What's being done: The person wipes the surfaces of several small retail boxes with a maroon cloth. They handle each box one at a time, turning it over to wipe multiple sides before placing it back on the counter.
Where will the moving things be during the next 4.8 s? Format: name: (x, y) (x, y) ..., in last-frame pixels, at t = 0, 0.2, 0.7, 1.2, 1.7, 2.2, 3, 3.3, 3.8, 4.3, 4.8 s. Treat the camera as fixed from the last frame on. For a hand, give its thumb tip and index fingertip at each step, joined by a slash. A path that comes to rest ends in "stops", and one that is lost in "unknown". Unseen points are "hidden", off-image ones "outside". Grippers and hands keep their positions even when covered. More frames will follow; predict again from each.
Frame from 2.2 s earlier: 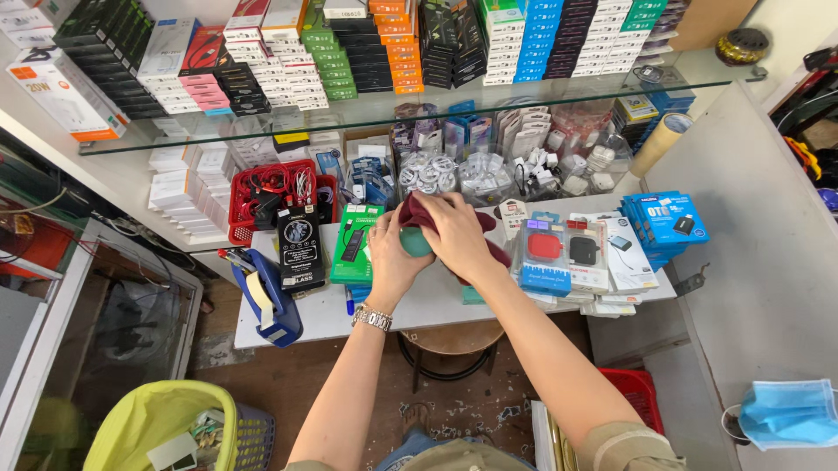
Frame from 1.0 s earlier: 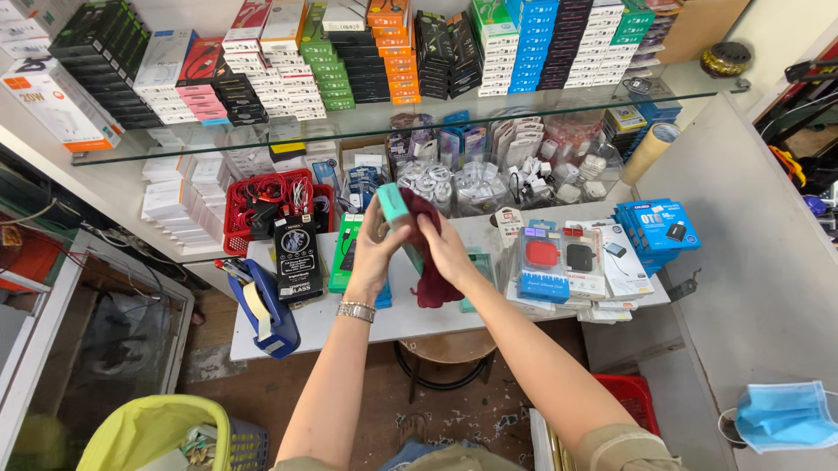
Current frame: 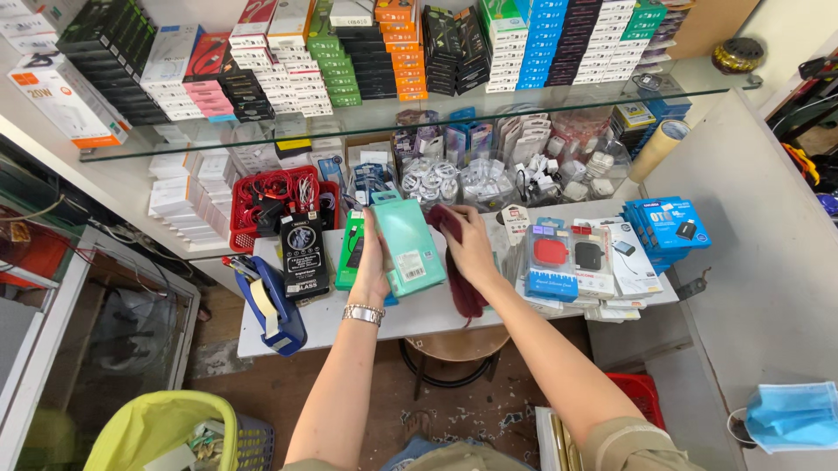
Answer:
maroon cloth: (457, 268) (421, 238) (402, 248) (442, 271) (443, 282) (418, 252) (455, 288) (481, 291) (502, 284) (437, 252) (428, 229)
teal box with red earbud case: (406, 245) (412, 272) (397, 228) (419, 238) (404, 224) (387, 221) (431, 237) (439, 220) (478, 272) (484, 285) (484, 285)
left hand: (370, 212)/(407, 214) (385, 216)/(411, 212) (366, 207)/(394, 201) (390, 200)/(405, 216) (387, 201)/(384, 204) (367, 205)/(390, 203) (439, 229)/(434, 227) (425, 201)/(419, 202) (472, 241)/(468, 248) (394, 232)/(390, 212) (386, 231)/(378, 204)
right hand: (436, 229)/(435, 204) (400, 242)/(402, 202) (386, 265)/(384, 221) (428, 216)/(433, 197) (436, 236)/(434, 223) (438, 285)/(415, 251) (454, 216)/(453, 217) (486, 246)/(490, 249) (524, 231)/(517, 235) (405, 290)/(418, 249) (408, 244)/(416, 219)

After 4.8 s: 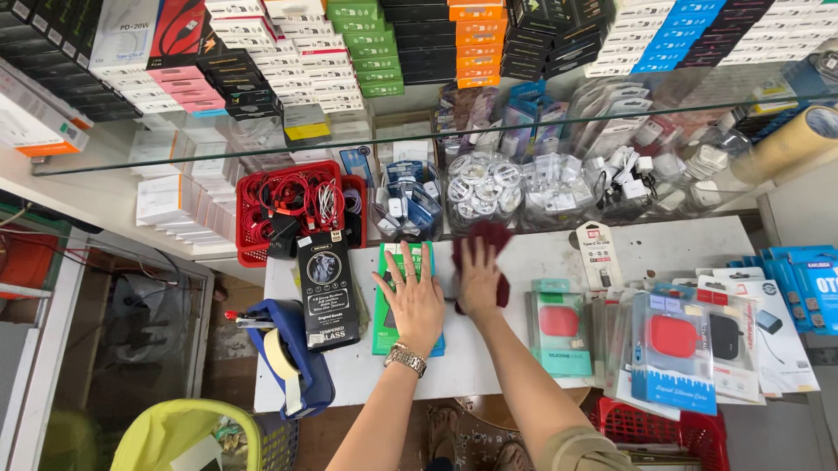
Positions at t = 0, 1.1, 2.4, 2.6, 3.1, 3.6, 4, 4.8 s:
maroon cloth: (481, 255) (481, 314) (553, 346) (556, 331) (549, 317) (530, 385) (556, 356) (511, 307)
green converter box: (393, 301) (438, 319) (472, 432) (488, 449) (531, 419) (412, 315) (450, 312) (499, 366)
left hand: (433, 279)/(423, 243) (462, 322)/(413, 276) (518, 409)/(545, 371) (530, 431)/(564, 398) (537, 404)/(532, 375) (373, 315)/(380, 292) (415, 299)/(416, 285) (458, 318)/(441, 293)
right hand: (454, 272)/(466, 241) (467, 312)/(489, 262) (553, 344)/(553, 304) (553, 309)/(553, 278) (553, 288)/(546, 271) (548, 349)/(536, 331) (576, 331)/(575, 306) (513, 298)/(527, 263)

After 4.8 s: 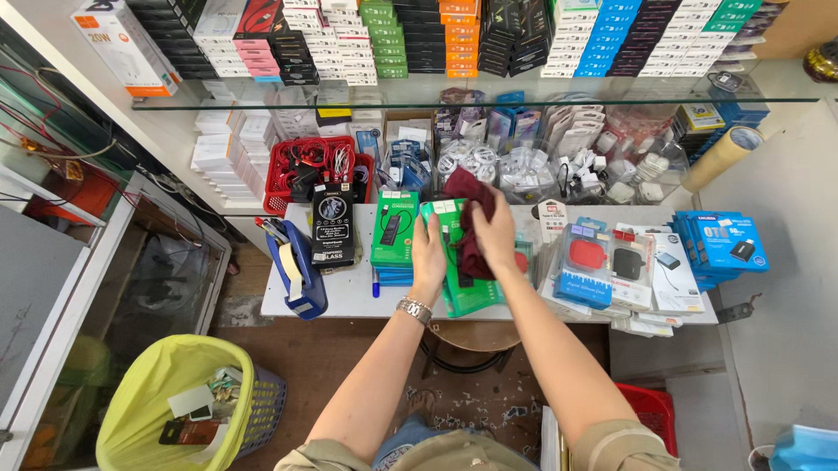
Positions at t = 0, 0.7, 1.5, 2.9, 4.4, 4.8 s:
maroon cloth: (471, 216) (456, 253) (454, 179) (475, 212) (468, 237) (575, 226)
green converter box: (458, 256) (394, 229) (427, 215) (444, 236) (401, 237) (406, 242)
green converter box: (394, 228) (406, 228) (419, 228) (433, 254) (391, 271) (386, 272)
left hand: (431, 215)/(422, 210) (381, 191)/(368, 192) (444, 230)/(424, 192) (442, 261)/(423, 218) (401, 218)/(375, 207) (525, 232)/(526, 228)
right hand: (472, 205)/(485, 185) (463, 224)/(469, 223) (439, 182)/(463, 150) (487, 190)/(477, 188) (479, 215)/(484, 212) (608, 212)/(611, 203)

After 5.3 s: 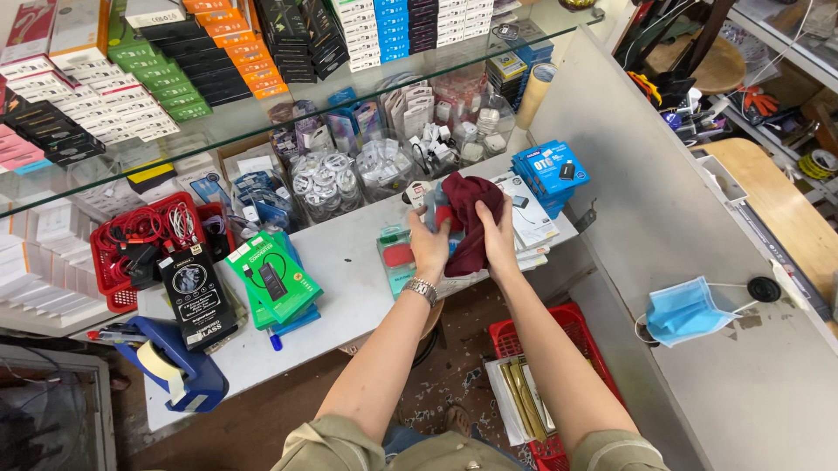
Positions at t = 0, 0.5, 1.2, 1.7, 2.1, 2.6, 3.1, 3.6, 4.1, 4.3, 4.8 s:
maroon cloth: (467, 220) (460, 202) (392, 224) (390, 226) (391, 216) (412, 224) (414, 249) (405, 210) (358, 215) (380, 262) (370, 235)
blue box with red earbud case: (443, 220) (407, 258) (350, 265) (352, 263) (366, 269) (371, 266) (329, 234) (340, 244) (329, 250) (321, 247) (335, 232)
left hand: (449, 225)/(424, 211) (413, 252)/(391, 219) (382, 260)/(362, 234) (370, 261)/(365, 231) (376, 267)/(372, 233) (392, 250)/(372, 226) (324, 218)/(314, 213) (311, 220)/(329, 204) (312, 218)/(347, 207) (285, 218)/(323, 203) (323, 218)/(323, 211)
right hand: (482, 203)/(490, 188) (457, 179)/(475, 164) (391, 221)/(404, 187) (389, 235)/(393, 187) (393, 223)/(404, 190) (416, 195)/(404, 203) (411, 232)/(410, 218) (408, 203)/(407, 192) (351, 235)/(355, 207) (383, 259)/(384, 239) (364, 241)/(376, 215)

